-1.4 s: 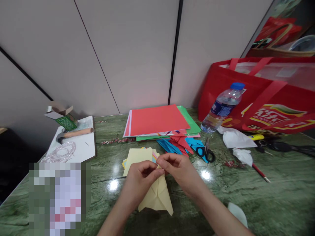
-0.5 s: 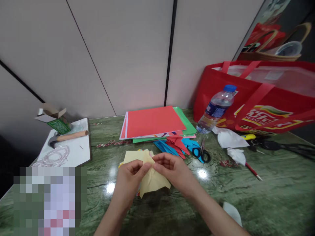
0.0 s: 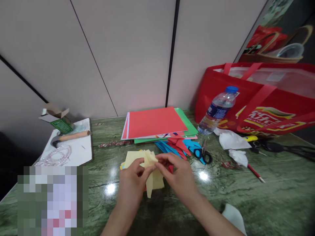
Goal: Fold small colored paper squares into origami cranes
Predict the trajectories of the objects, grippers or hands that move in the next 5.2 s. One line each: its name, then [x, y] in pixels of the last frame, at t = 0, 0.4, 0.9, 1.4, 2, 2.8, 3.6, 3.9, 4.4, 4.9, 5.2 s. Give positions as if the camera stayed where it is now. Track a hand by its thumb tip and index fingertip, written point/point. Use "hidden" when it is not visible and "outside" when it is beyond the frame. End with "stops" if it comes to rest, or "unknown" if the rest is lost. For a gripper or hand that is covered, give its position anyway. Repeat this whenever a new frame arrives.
folded yellow origami piece: [150, 170] [153, 171] [154, 179] [153, 170] [153, 171] [154, 186] [155, 184] [152, 176] [152, 175] [151, 174] [150, 168]
left hand: [154, 166]/[150, 164] [157, 170]/[157, 163] [152, 162]/[153, 158] [153, 165]/[152, 164] [149, 163]/[150, 165] [156, 169]/[156, 179] [162, 175]/[156, 181] [158, 171]/[156, 173] [157, 171]/[156, 172] [156, 172]/[156, 174] [159, 173]/[158, 175]
right hand: [157, 163]/[155, 159] [157, 162]/[156, 167] [155, 167]/[155, 169] [156, 164]/[152, 166] [156, 164]/[159, 163] [159, 174]/[148, 162] [157, 173]/[150, 159] [158, 168]/[151, 161] [158, 172]/[155, 169] [157, 174]/[156, 171] [155, 173]/[158, 171]

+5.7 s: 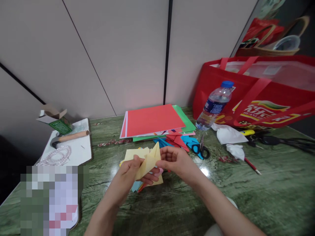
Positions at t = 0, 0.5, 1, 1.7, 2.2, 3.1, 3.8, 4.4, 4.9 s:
folded yellow origami piece: [149, 161] [150, 160] [151, 160] [150, 160] [151, 157] [157, 165] [152, 165] [147, 166] [144, 168]
left hand: [147, 158]/[157, 169] [156, 166]/[158, 166] [156, 168]/[159, 165] [159, 168]/[163, 166] [158, 167]/[163, 165] [161, 175]/[155, 151] [153, 164]/[149, 146] [149, 158]/[146, 147] [149, 159]/[147, 151]
right hand: [155, 164]/[157, 157] [154, 163]/[154, 160] [155, 161]/[155, 157] [154, 161]/[156, 158] [156, 159]/[158, 157] [155, 166]/[155, 153] [157, 157]/[156, 158] [155, 161]/[151, 155] [158, 158]/[151, 156]

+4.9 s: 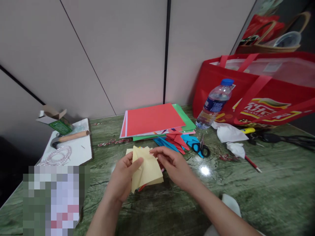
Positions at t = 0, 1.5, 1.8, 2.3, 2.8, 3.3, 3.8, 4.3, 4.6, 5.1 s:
folded yellow origami piece: [144, 167] [148, 161] [140, 165] [145, 169] [150, 174] [154, 180] [152, 180] [151, 175] [152, 166] [153, 156]
left hand: [149, 158]/[146, 150] [151, 162]/[150, 147] [147, 158]/[150, 157] [150, 160]/[146, 150] [149, 163]/[147, 155] [149, 164]/[147, 157] [151, 163]/[152, 163] [147, 161]/[156, 164] [153, 165]/[157, 162] [149, 163]/[156, 155]
right hand: [158, 157]/[151, 155] [158, 161]/[152, 152] [155, 163]/[146, 150] [152, 166]/[147, 155] [153, 165]/[148, 157] [154, 166]/[150, 160] [154, 162]/[151, 160] [155, 160]/[154, 160] [155, 157]/[156, 161] [156, 153]/[159, 142]

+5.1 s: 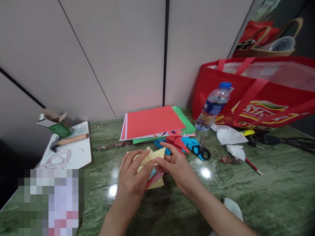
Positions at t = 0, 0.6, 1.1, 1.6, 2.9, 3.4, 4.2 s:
folded yellow origami piece: [153, 159] [150, 157] [150, 163] [154, 168] [149, 163] [155, 157] [156, 158]
left hand: [149, 166]/[156, 159] [148, 160]/[148, 162] [156, 172]/[152, 166] [157, 173]/[155, 177] [154, 167]/[151, 167] [153, 164]/[152, 165] [160, 169]/[159, 176]
right hand: [156, 156]/[159, 145] [153, 163]/[154, 155] [153, 167]/[155, 158] [151, 178]/[152, 169] [153, 161]/[154, 165] [158, 154]/[161, 161] [160, 153]/[157, 158]

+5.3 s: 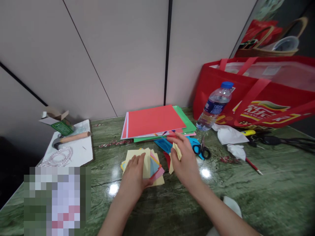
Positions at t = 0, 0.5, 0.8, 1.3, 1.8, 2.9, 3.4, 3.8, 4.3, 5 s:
folded yellow origami piece: [175, 157] [191, 151] stops
pale yellow paper square: [139, 161] [138, 159] [144, 156] [143, 156] [151, 151] [149, 161] stops
left hand: [147, 180]/[147, 155] [144, 167]/[147, 167] [124, 152]/[126, 152] [140, 155]/[137, 146] [140, 151]/[146, 149] [143, 154]/[141, 151] [144, 155]/[143, 151] [145, 154]/[143, 151] [144, 154]/[143, 151] [143, 155]/[140, 151]
right hand: [173, 150]/[165, 141] [167, 165]/[163, 158] [159, 152]/[155, 146] [151, 174]/[149, 152] [156, 158]/[157, 156] [153, 164]/[153, 154] [154, 159]/[153, 155] stops

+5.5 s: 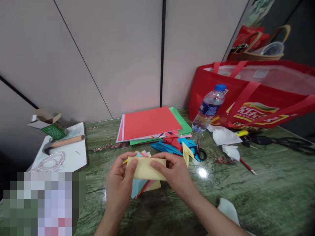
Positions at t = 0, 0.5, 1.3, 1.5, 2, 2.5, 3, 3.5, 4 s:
pale yellow paper square: [146, 168] [146, 169] [147, 168] [148, 168] [147, 168] [148, 163] [149, 161] stops
left hand: [138, 160]/[134, 156] [138, 160]/[135, 156] [139, 160]/[135, 156] [139, 160]/[135, 157] [139, 160]/[136, 157] [151, 165]/[149, 161] [149, 164]/[147, 160] [143, 162]/[142, 166] [139, 159]/[140, 164]
right hand: [151, 162]/[151, 160] [152, 161]/[152, 162] [153, 161]/[152, 163] [153, 161]/[152, 162] [152, 161]/[153, 162] [156, 157]/[157, 160] [157, 155]/[159, 159] stops

